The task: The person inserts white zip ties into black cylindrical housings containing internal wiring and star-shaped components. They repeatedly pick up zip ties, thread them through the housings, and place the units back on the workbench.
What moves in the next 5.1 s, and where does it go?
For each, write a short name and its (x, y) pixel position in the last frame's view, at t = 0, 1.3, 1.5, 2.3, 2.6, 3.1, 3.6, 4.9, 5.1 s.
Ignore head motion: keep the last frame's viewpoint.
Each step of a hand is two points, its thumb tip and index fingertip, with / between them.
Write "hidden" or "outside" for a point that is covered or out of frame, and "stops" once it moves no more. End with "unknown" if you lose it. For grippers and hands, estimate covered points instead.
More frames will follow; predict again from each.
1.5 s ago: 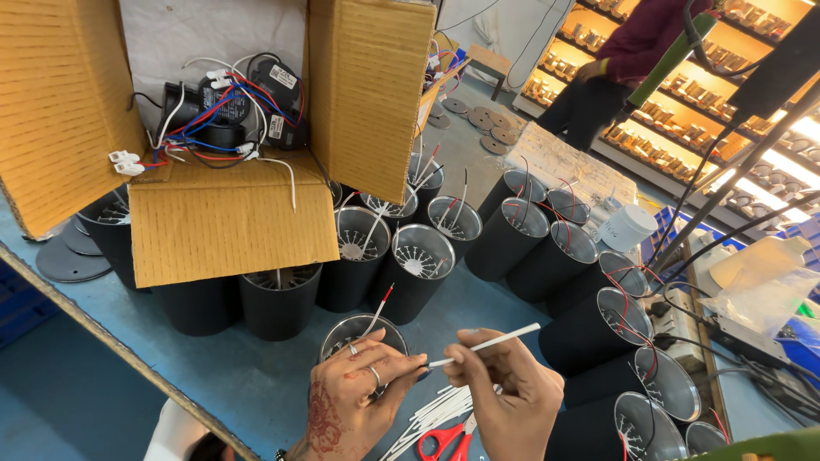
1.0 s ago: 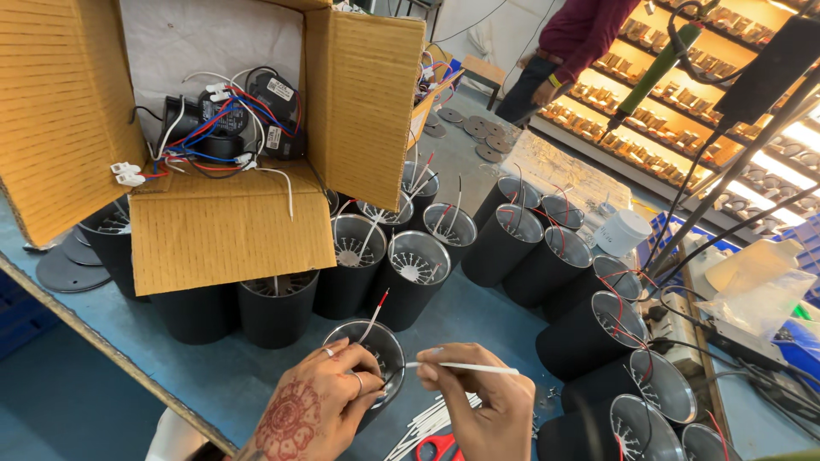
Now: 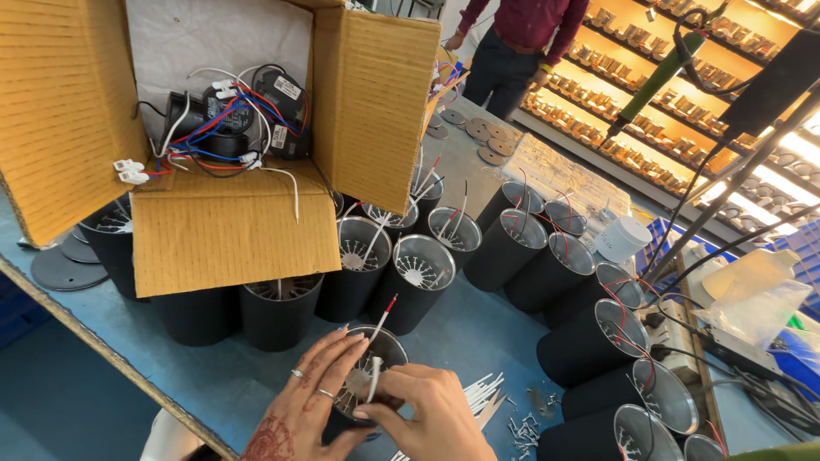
black cylindrical housing: (363, 379) (363, 378) (365, 376) (356, 386) (370, 323) (377, 322) stops
black cylindrical housing: (506, 250) (506, 250) (506, 250) (506, 250) (506, 250) (506, 250) (498, 249) (423, 382) (412, 395)
white zip tie: (374, 379) (368, 395) (371, 389) (360, 394) hidden hidden hidden hidden hidden
left hand: (368, 432)/(363, 334) (369, 432)/(371, 342) (369, 433)/(370, 342) (364, 439)/(307, 358) (355, 377)/(319, 337) (386, 393)/(394, 360) (392, 387)/(400, 378) (355, 377)/(348, 373) (356, 385)/(358, 373)
right hand: (362, 413)/(366, 393) (369, 402)/(376, 395) (370, 406)/(379, 397) (431, 366)/(444, 344) (415, 387)/(423, 364) (428, 355)/(441, 334) (495, 268)/(506, 259) (427, 414)/(433, 402) (429, 446)/(427, 433)

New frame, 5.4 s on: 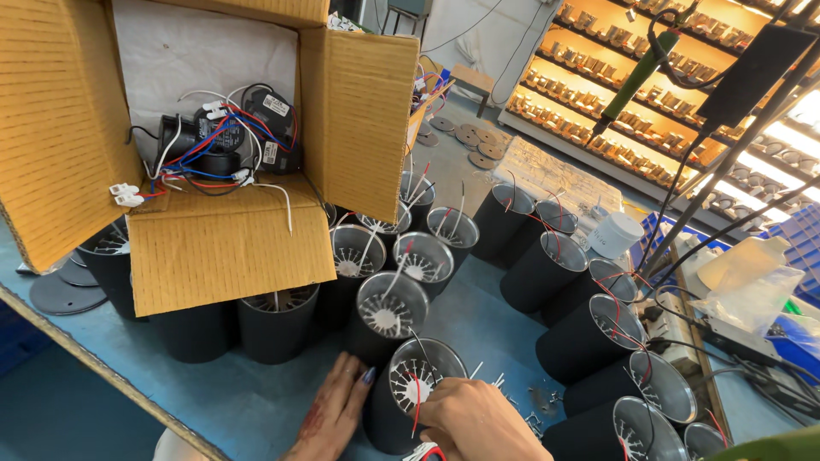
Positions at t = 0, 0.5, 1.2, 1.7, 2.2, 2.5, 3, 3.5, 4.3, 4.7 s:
black cylindrical housing: (387, 316) (421, 274) stops
black cylindrical housing: (414, 391) (403, 366) (378, 358) (375, 354) (375, 354) (375, 354) (375, 354) (376, 352) (372, 341) (373, 341)
white zip tie: hidden hidden hidden hidden (430, 421) (412, 418) (501, 306) (526, 354) (524, 326) (501, 320)
left hand: (356, 399)/(367, 373) (368, 369)/(371, 328) (378, 412)/(332, 332) outside/(394, 439) (400, 446)/(398, 436) (385, 428)/(379, 415) (360, 378)/(367, 345) (386, 382)/(382, 362) (421, 355)/(436, 337) (416, 352)/(429, 336)
right hand: (433, 443)/(435, 428) (416, 397)/(400, 382) (443, 368)/(446, 359) (446, 388)/(448, 362) (425, 436)/(411, 392) (434, 423)/(414, 410) (499, 336)/(503, 329) (497, 340)/(501, 322) (464, 333)/(471, 321) (459, 333)/(461, 323)

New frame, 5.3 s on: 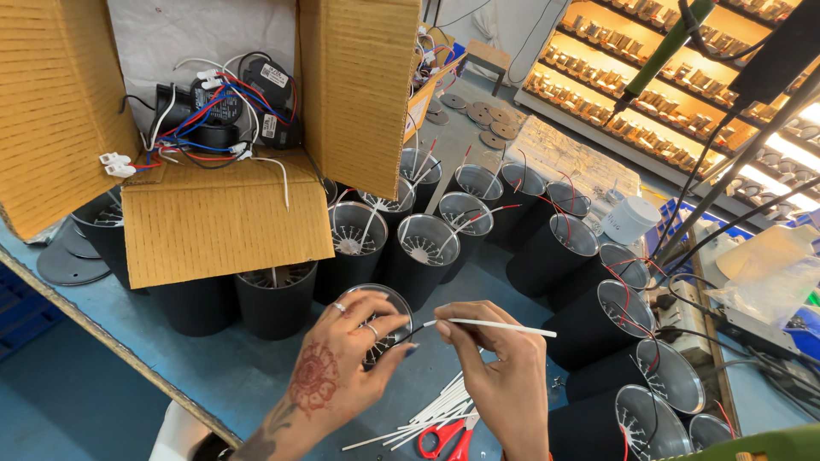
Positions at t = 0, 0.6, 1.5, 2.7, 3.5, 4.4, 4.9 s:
white zip tie: (495, 325) (431, 315) (396, 332) hidden hidden hidden hidden
white zip tie: hidden hidden hidden hidden hidden (441, 394) (566, 366)
left hand: (404, 350)/(404, 324) (389, 360)/(388, 344) (388, 380)/(385, 356) (413, 438)/(413, 427) (396, 422)/(390, 415) (357, 396)/(360, 401) (360, 389)/(353, 323)
right hand: (445, 323)/(441, 309) (403, 330)/(409, 326) (385, 349)/(398, 346) (448, 328)/(458, 305) (430, 352)/(439, 340) (389, 407)/(386, 385) (517, 353)/(488, 354)

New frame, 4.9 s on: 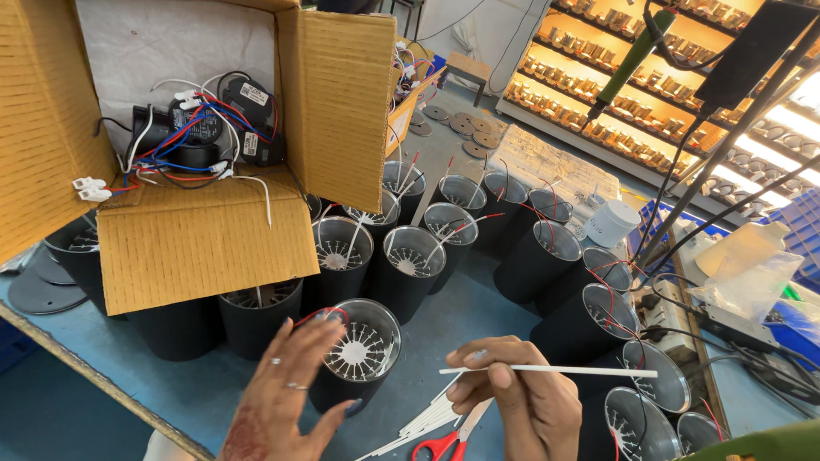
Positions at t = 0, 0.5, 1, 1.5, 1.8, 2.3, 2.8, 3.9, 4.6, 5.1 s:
black cylindrical housing: (355, 353) (346, 358) (347, 366) (370, 380) stops
white zip tie: hidden (388, 347) (387, 352) (399, 353) (396, 354) (396, 353) (397, 354) (402, 344) (406, 340) (407, 338)
white zip tie: (548, 370) (527, 368) (508, 365) (491, 364) (492, 364) (501, 363) (473, 352) (461, 368) (445, 372) (436, 363)
left hand: (349, 402)/(339, 336) (377, 394)/(362, 380) (373, 401)/(363, 374) (402, 416)/(382, 408) (376, 410)/(360, 377) (389, 433)/(399, 399) (360, 401)/(364, 380) (348, 396)/(359, 370) stops
right hand: (501, 359)/(473, 361) (480, 357)/(456, 358) (463, 356)/(445, 358) (447, 359)/(434, 363) (448, 359)/(436, 362) (440, 353)/(430, 344) (406, 368)/(413, 355) (385, 374)/(384, 365) (373, 378)/(378, 368) (370, 380)/(374, 369)

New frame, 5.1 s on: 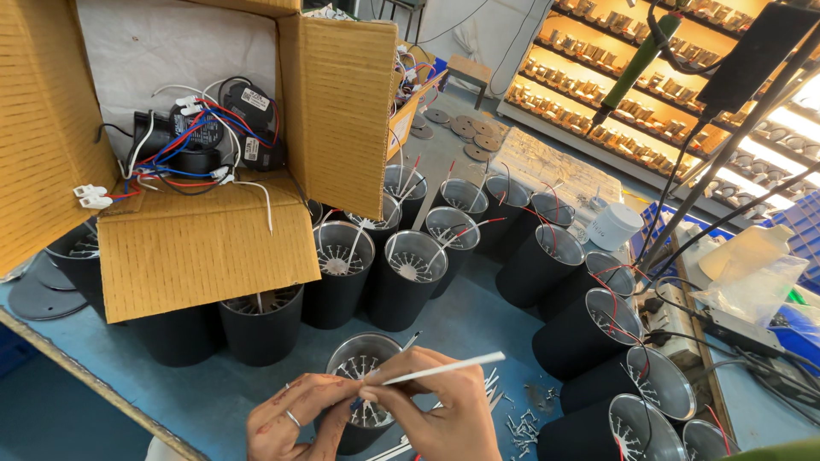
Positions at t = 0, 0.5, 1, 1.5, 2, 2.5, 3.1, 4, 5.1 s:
black cylindrical housing: (365, 391) (363, 393) (358, 393) (359, 392) (360, 394) (359, 394) (366, 334) (364, 326) (364, 326)
black cylindrical housing: (539, 265) (539, 265) (539, 265) (539, 265) (539, 265) (539, 265) (539, 265) (530, 264) (422, 349)
white zip tie: (436, 370) (427, 380) (400, 381) (381, 378) (363, 388) (356, 395) hidden hidden hidden
left hand: (352, 401)/(355, 380) (334, 406)/(344, 378) (352, 424)/(354, 391) (355, 425)/(339, 356) (357, 426)/(336, 351) (355, 429)/(332, 351) (350, 389)/(312, 341) (370, 392)/(381, 376) (409, 447)/(403, 435)
right hand: (369, 388)/(373, 377) (368, 391)/(365, 376) (360, 388)/(366, 380) (346, 407)/(356, 391) (345, 405)/(342, 402) (342, 414)/(345, 404) (452, 318)/(456, 316) (522, 264)/(538, 252) (417, 375)/(420, 355)

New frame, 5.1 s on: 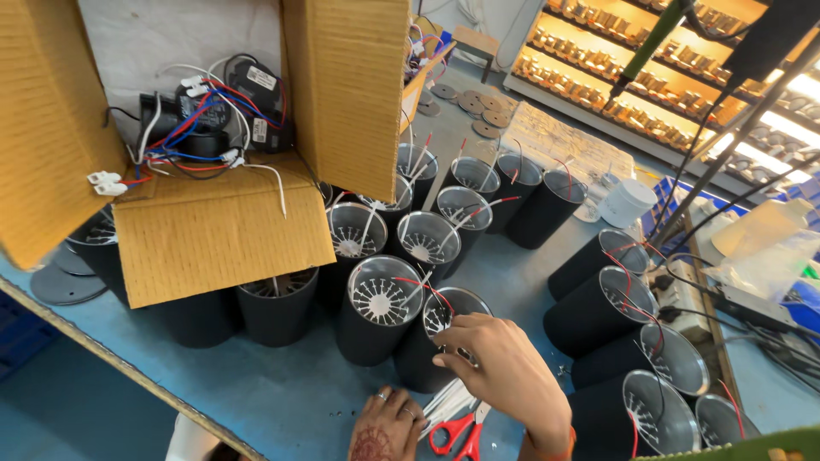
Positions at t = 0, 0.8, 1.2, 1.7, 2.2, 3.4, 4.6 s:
black cylindrical housing: (379, 309) (379, 309) (379, 309) (379, 309) (379, 309) (441, 310) (467, 290)
black cylindrical housing: (439, 336) (454, 344) (454, 344) (429, 343) (437, 370) (390, 368) (405, 303)
white zip tie: hidden hidden (393, 334) (641, 330) (548, 334) hidden hidden
left hand: (423, 426)/(416, 415) (397, 412)/(395, 410) (354, 381)/(350, 361) (423, 386)/(420, 349) (422, 413)/(428, 399) (341, 399)/(349, 367) (401, 370)/(396, 366)
right hand: (435, 361)/(436, 341) (452, 398)/(449, 357) (445, 389)/(451, 354) (582, 322)/(564, 314) (504, 307)/(504, 304) (479, 292)/(485, 295) (455, 304)/(462, 286)

